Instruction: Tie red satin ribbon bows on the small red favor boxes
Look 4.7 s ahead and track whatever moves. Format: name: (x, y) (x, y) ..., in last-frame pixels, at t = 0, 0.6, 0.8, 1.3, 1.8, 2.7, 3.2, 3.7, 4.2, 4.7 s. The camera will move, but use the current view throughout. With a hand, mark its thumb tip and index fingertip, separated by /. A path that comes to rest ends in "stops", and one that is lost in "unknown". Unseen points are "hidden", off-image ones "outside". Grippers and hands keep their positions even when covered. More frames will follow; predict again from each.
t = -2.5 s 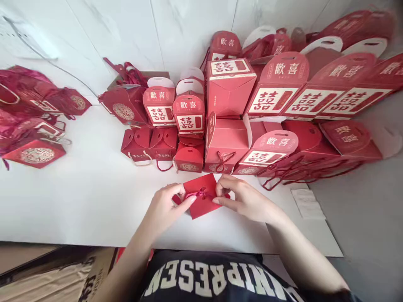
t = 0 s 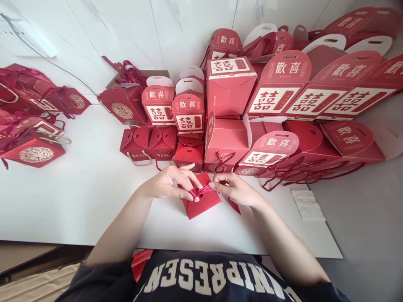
left hand: (197, 200)/(195, 203) (202, 196)/(204, 190) (188, 199)/(188, 199) (185, 195)/(177, 203) (181, 216)/(182, 215) (198, 196)/(199, 192) (200, 194)/(195, 194) (195, 197)/(186, 192) (183, 193)/(173, 198) (187, 192)/(175, 195)
right hand: (209, 186)/(221, 191) (211, 194)/(206, 195) (215, 187)/(215, 194) (210, 188)/(222, 195) (209, 188)/(221, 193) (203, 196)/(196, 197) (203, 183)/(203, 186) (203, 193)/(205, 195) (211, 183)/(219, 191) (209, 185)/(220, 192)

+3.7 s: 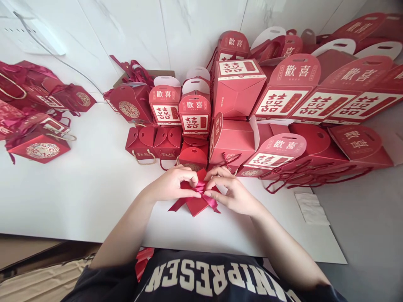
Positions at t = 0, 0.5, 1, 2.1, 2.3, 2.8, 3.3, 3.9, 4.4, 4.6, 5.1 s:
small red favor box: (199, 195) (200, 192) (202, 193) (207, 198) stops
left hand: (200, 196)/(191, 191) (188, 192)/(177, 197) (191, 191)/(180, 194) (194, 212)/(196, 215) (208, 194)/(209, 196) (206, 193)/(209, 186) (207, 188)/(206, 191) (206, 191)/(198, 186) (205, 190)/(198, 186) (208, 191)/(199, 187) (199, 189)/(204, 189)
right hand: (208, 193)/(210, 194) (216, 183)/(224, 191) (214, 185)/(225, 192) (212, 185)/(223, 189) (213, 184)/(224, 188) (216, 191)/(212, 191) (210, 185)/(205, 181) (209, 184)/(209, 185) (211, 191)/(206, 194) (212, 191)/(206, 195) (211, 188)/(209, 192)

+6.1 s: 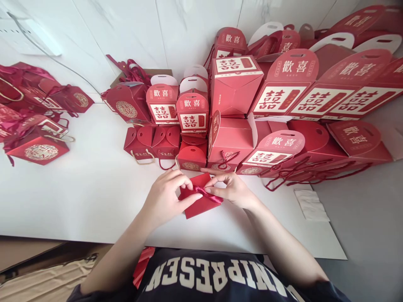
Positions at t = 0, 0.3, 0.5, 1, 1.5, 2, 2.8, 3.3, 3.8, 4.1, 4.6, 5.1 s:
small red favor box: (200, 196) (201, 197) (200, 197) (201, 197) (199, 189) stops
left hand: (197, 192)/(188, 192) (196, 189)/(194, 189) (197, 190)/(194, 190) (185, 199)/(185, 204) (189, 188)/(188, 182) (186, 186)/(191, 188) (195, 192)/(185, 191) (196, 195)/(184, 189) stops
right hand: (205, 190)/(204, 190) (206, 190)/(205, 192) (207, 192)/(205, 193) (217, 191)/(214, 190) (216, 179)/(212, 176) (210, 185)/(208, 186) (205, 188)/(212, 195) (205, 182)/(210, 192) (206, 182)/(207, 190) (216, 194)/(213, 179) (228, 194)/(226, 185) (214, 202)/(213, 193)

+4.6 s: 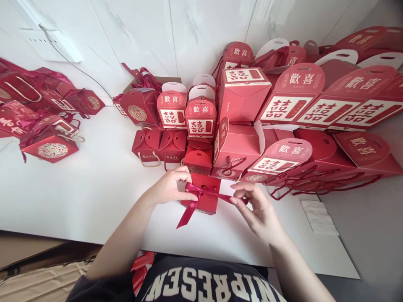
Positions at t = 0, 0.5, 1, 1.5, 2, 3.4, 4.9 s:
small red favor box: (202, 194) (202, 195) (202, 195) (202, 192) (202, 191) (201, 192) (200, 184)
red satin ribbon: (201, 191) (201, 192) (201, 192) (203, 187) (201, 187) (201, 190) (202, 181)
left hand: (198, 200)/(187, 192) (199, 200)/(188, 191) (200, 200)/(190, 191) (199, 185)/(189, 190) (203, 193)/(190, 188) (201, 200)/(192, 189) (190, 169)/(181, 178)
right hand: (234, 200)/(232, 191) (220, 207)/(218, 198) (214, 193)/(214, 197) (213, 187)/(225, 200) (214, 188)/(227, 206) (214, 188)/(218, 196) (221, 183)/(224, 190)

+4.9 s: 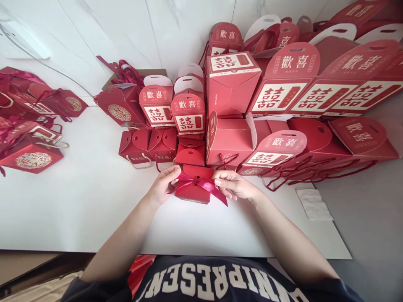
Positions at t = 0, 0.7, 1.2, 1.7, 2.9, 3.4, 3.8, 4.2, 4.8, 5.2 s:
small red favor box: (194, 185) (195, 184) (195, 184) (195, 185) (197, 199) stops
red satin ribbon: (196, 181) (196, 181) (196, 180) (196, 182) (197, 196) (198, 197) (199, 196) (202, 198) (198, 194) (199, 198)
left hand: (182, 169)/(174, 180) (186, 175)/(175, 185) (189, 177)/(181, 178) (188, 189)/(187, 185) (181, 206)/(171, 213) (172, 195)/(172, 190) (192, 196)/(176, 204) (197, 198)/(173, 195) (191, 185)/(176, 195) (201, 197)/(181, 197)
right hand: (215, 181)/(218, 188) (220, 191)/(228, 203) (222, 210)/(221, 214) (210, 182)/(212, 182) (204, 185)/(220, 197) (218, 184)/(219, 189) (223, 201)/(231, 209) (220, 213)/(230, 224) (180, 213)/(182, 210) (197, 225)/(206, 230)

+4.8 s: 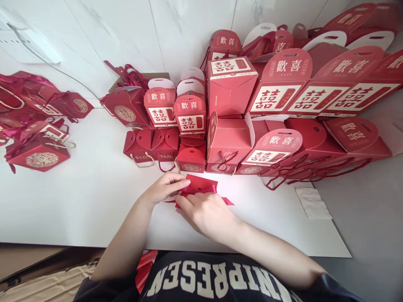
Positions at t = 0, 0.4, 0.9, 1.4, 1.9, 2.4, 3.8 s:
small red favor box: (200, 190) (195, 192) (199, 195) (201, 195) (201, 199) (198, 198) (175, 200)
red satin ribbon: (199, 191) (199, 194) (200, 192) (201, 196) (202, 198) (199, 198) (181, 201)
left hand: (192, 182)/(177, 192) (202, 194)/(182, 194) (198, 187)/(182, 194) (200, 189)/(180, 193) (204, 201)/(182, 197) (202, 210)/(180, 202) (191, 216)/(172, 176)
right hand: (182, 208)/(183, 206) (198, 219)/(206, 225) (228, 192)/(227, 194) (221, 239)/(227, 248) (210, 195)/(215, 196) (212, 197)/(222, 204) (201, 219)/(194, 216)

